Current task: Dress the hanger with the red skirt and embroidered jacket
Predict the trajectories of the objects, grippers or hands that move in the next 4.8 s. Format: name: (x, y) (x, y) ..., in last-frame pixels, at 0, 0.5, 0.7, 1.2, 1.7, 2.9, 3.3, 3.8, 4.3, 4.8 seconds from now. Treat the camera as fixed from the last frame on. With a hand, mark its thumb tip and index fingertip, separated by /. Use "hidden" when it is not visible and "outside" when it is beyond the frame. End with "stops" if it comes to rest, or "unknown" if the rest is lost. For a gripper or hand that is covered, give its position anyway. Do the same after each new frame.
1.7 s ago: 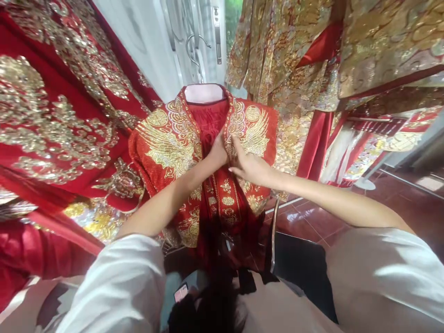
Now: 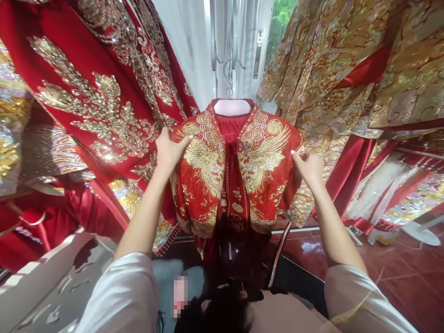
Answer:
left hand: (190, 138)/(176, 130) (204, 184)/(205, 176) (202, 188)/(201, 177) (216, 192)/(216, 198) (230, 181)/(231, 177) (228, 208)/(230, 206) (218, 226)/(216, 228) (206, 225)/(206, 227) (229, 238)/(224, 238) (229, 235)/(227, 233)
right hand: (293, 151)/(298, 156) (255, 180)/(258, 170) (250, 175)/(259, 167) (258, 177)/(252, 176) (235, 168)/(235, 172) (227, 190)/(228, 186) (235, 220)/(238, 214) (245, 231)/(249, 226) (238, 240)/(242, 239) (233, 239)/(238, 236)

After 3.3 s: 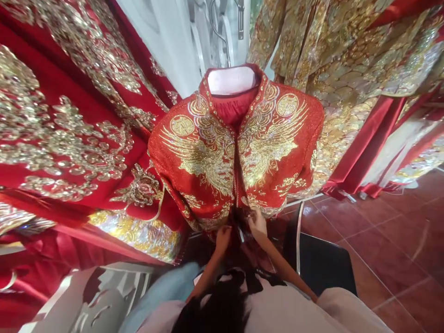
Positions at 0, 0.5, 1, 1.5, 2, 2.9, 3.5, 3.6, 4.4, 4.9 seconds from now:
left hand: (232, 225)/(231, 226) (220, 227)/(220, 228) (251, 240)/(244, 239) (250, 235)/(246, 233) (245, 234)/(238, 225) (249, 234)/(245, 231) (251, 232)/(245, 229) (250, 232)/(244, 228) (248, 230)/(244, 235) (246, 227)/(242, 225)
right hand: (250, 215)/(251, 208) (264, 225)/(265, 218) (261, 239)/(262, 235) (256, 240)/(259, 234) (247, 238)/(252, 235) (250, 232)/(253, 229) (250, 228)/(253, 232) (249, 228)/(253, 233) (247, 230)/(250, 238) (239, 208)/(240, 211)

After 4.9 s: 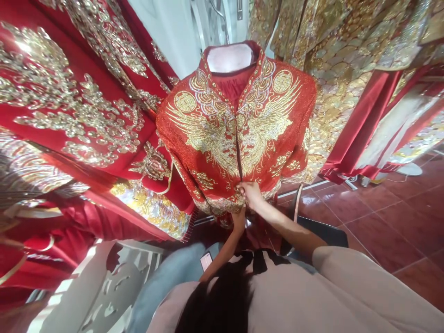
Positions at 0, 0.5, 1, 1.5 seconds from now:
red jacket with gold embroidery: (237, 141) (245, 147) (239, 145) (240, 144)
right hand: (240, 185)/(240, 187) (242, 109)/(242, 114) (295, 92)/(294, 79) (307, 74)/(296, 87)

